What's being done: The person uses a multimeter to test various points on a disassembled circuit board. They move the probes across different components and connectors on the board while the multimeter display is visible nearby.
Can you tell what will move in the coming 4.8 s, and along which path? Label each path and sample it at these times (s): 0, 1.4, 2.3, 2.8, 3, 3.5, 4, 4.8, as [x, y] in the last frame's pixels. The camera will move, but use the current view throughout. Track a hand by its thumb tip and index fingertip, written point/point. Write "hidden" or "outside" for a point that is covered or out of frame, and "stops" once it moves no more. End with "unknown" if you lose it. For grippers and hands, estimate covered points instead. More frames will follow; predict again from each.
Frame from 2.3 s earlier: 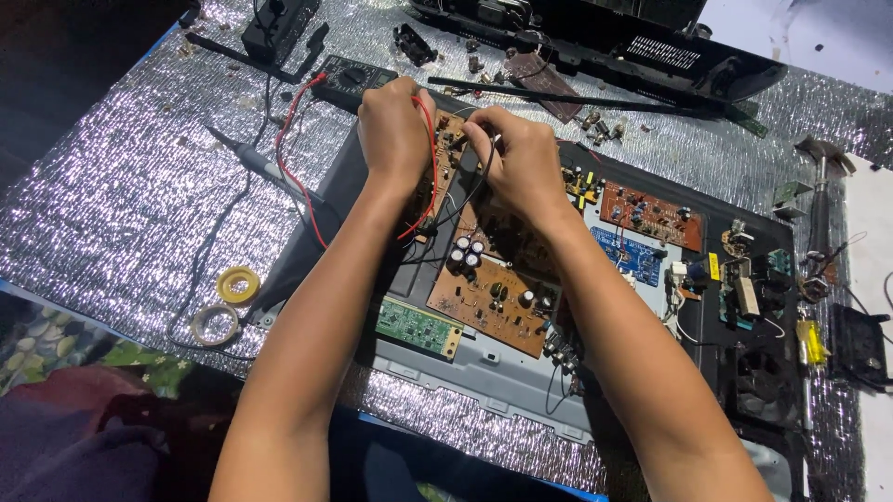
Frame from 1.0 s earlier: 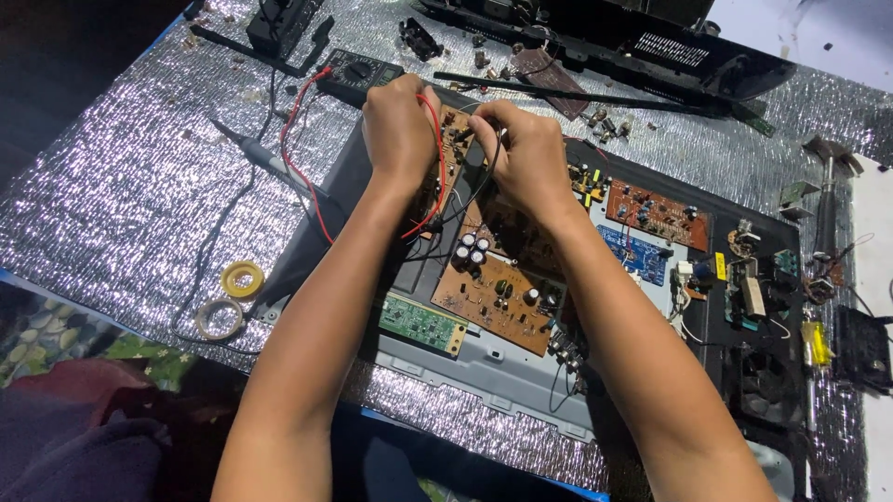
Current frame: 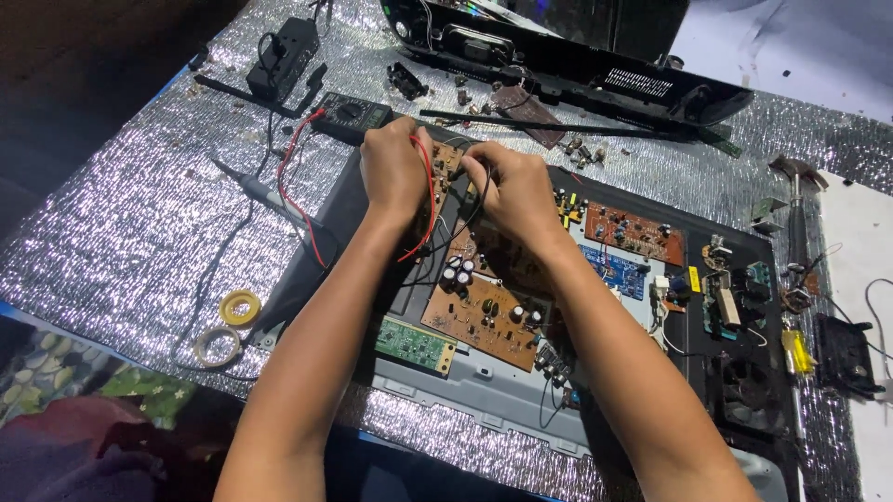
red multimeter probe with lead: [420, 145] [419, 141] [419, 146] [422, 144] [423, 145] [415, 139] [382, 146] [387, 158]
black multimeter probe with lead: [472, 165] [474, 161] [473, 163] [471, 161] [472, 162] [473, 161] [454, 164] [446, 171]
left hand: [416, 132]/[417, 156] [414, 129]/[419, 146] [415, 132]/[417, 156] [421, 130]/[420, 150] [419, 131]/[422, 149] [412, 120]/[418, 150] [383, 130]/[384, 151] [389, 144]/[388, 166]
right hand: [462, 161]/[463, 160] [463, 157]/[463, 158] [464, 159]/[465, 158] [463, 157]/[463, 158] [463, 158]/[464, 158] [466, 159]/[467, 155] [441, 161]/[440, 156] [435, 166]/[431, 160]

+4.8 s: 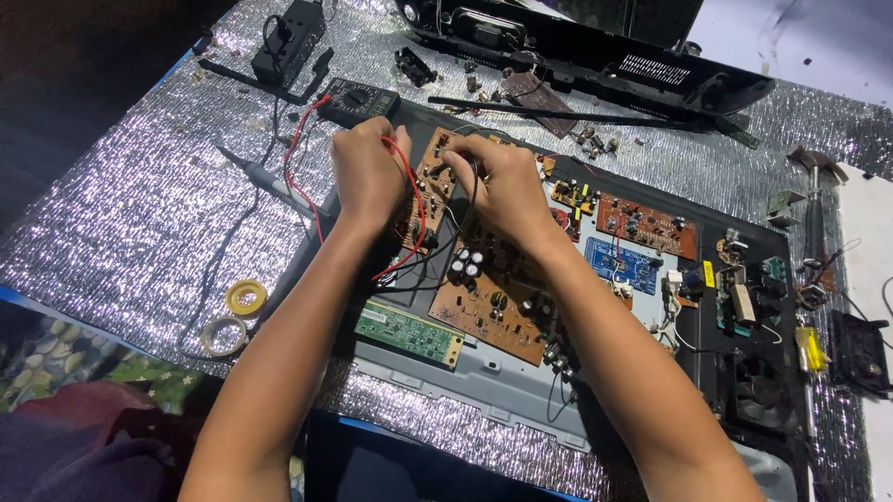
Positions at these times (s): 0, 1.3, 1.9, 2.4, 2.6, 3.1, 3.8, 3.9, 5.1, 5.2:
red multimeter probe with lead: [395, 146] [395, 148] [396, 148] [396, 149] [397, 149] [398, 150] [381, 160] [379, 163] [377, 169] [375, 170]
black multimeter probe with lead: [456, 160] [452, 160] [453, 162] [455, 162] [455, 163] [455, 163] [450, 178] [450, 179] [445, 186] [446, 187]
left hand: [397, 131]/[396, 154] [397, 132]/[394, 157] [395, 131]/[395, 157] [395, 132]/[396, 155] [397, 130]/[398, 155] [398, 132]/[398, 155] [382, 139]/[385, 164] [381, 143]/[381, 168] [380, 152]/[378, 173] [378, 152]/[376, 174]
right hand: [445, 155]/[441, 149] [438, 157]/[438, 153] [441, 156]/[439, 151] [444, 158]/[441, 151] [443, 158]/[441, 153] [444, 157]/[442, 155] [439, 168]/[433, 167] [440, 171]/[434, 169] [433, 179]/[431, 175] [434, 179]/[430, 175]

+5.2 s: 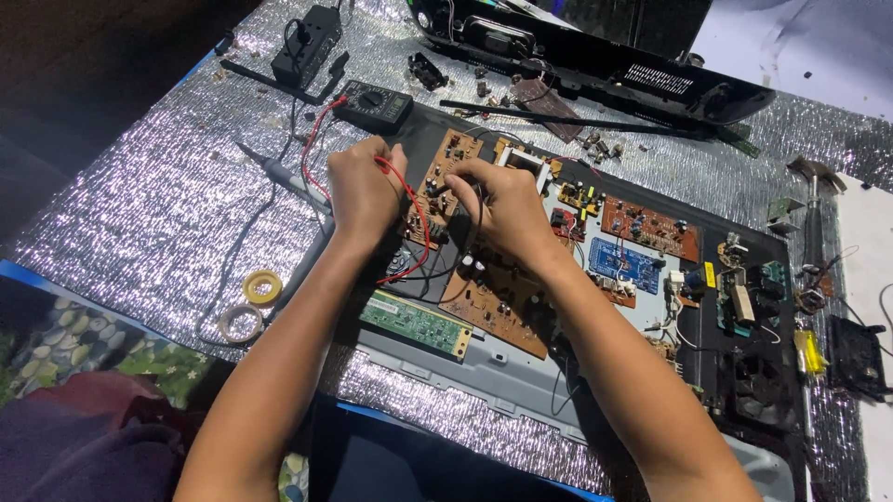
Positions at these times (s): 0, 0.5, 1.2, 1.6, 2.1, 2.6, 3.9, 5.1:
red multimeter probe with lead: [389, 167] [385, 172] [385, 174] [380, 177] [382, 180] [378, 179] [393, 192] [353, 174]
black multimeter probe with lead: [459, 184] [457, 187] [456, 187] [453, 192] [456, 191] [454, 194] [482, 205] [493, 223]
left hand: [393, 150]/[390, 172] [391, 155]/[388, 179] [392, 156]/[389, 178] [387, 158]/[383, 181] [393, 162]/[389, 185] [392, 160]/[387, 183] [407, 167]/[400, 197] [378, 136]/[374, 172]
right hand: [448, 175]/[443, 172] [445, 184]/[439, 179] [444, 184]/[440, 179] [443, 186]/[438, 182] [444, 184]/[439, 180] [443, 188]/[438, 186] [472, 196]/[469, 190] [485, 222]/[480, 213]

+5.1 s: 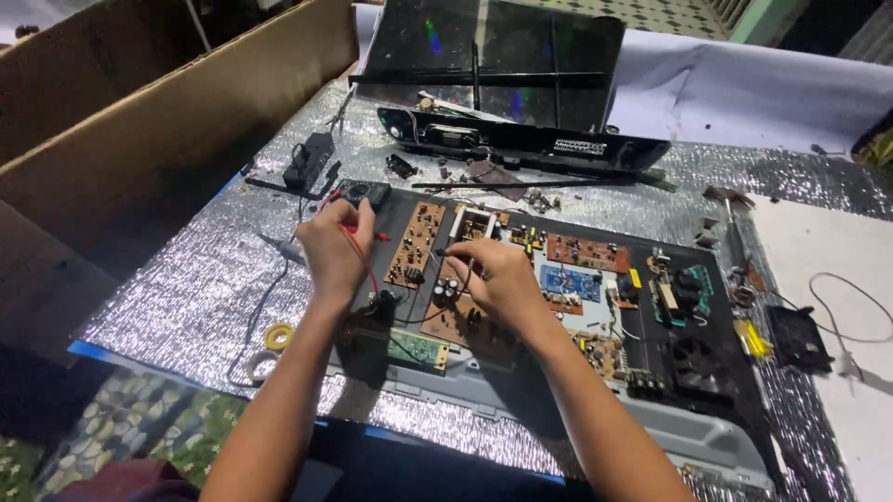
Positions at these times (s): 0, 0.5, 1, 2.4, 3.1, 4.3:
red multimeter probe with lead: [356, 233] [369, 211] [378, 213] [392, 220] stops
black multimeter probe with lead: [459, 258] [449, 224] [439, 213] stops
left hand: [373, 206]/[371, 231] [381, 189]/[381, 209] [391, 192]/[389, 212] [391, 208]/[391, 223] stops
right hand: [453, 257]/[449, 252] [441, 218]/[435, 214] [427, 212]/[425, 211] [425, 210]/[426, 210] [432, 212]/[436, 214] [434, 208]/[438, 212]

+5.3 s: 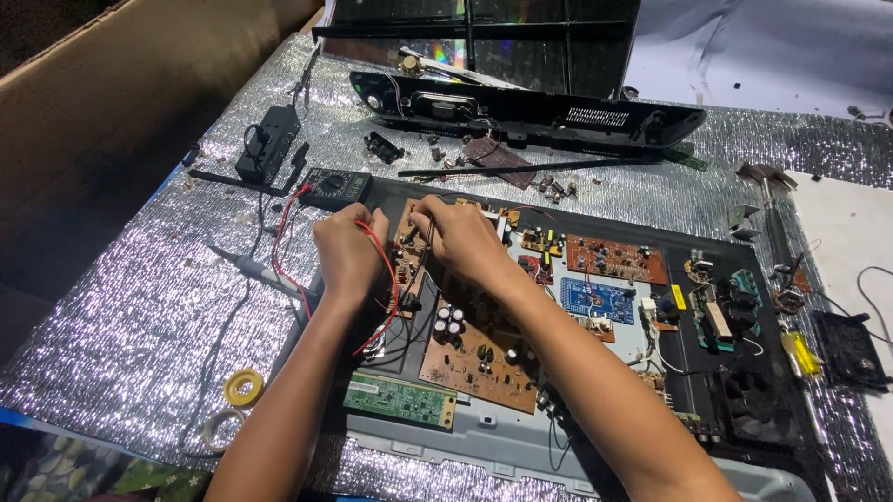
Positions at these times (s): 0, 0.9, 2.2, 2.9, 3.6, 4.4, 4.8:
red multimeter probe with lead: [370, 231] [366, 223] [373, 235] [364, 225] [365, 226] [362, 227] [355, 202]
black multimeter probe with lead: [426, 222] [430, 216] [429, 218] [430, 213] [427, 215] [429, 214] [435, 200]
left hand: [373, 214]/[375, 237] [366, 204]/[370, 226] [368, 211]/[375, 235] [362, 202]/[366, 228] [367, 203]/[373, 228] [365, 206]/[370, 230] [359, 181]/[361, 205]
right hand: [413, 220]/[418, 221] [417, 214]/[422, 214] [418, 214]/[422, 216] [417, 206]/[421, 206] [415, 211]/[417, 212] [416, 210]/[418, 210] [423, 192]/[426, 194]

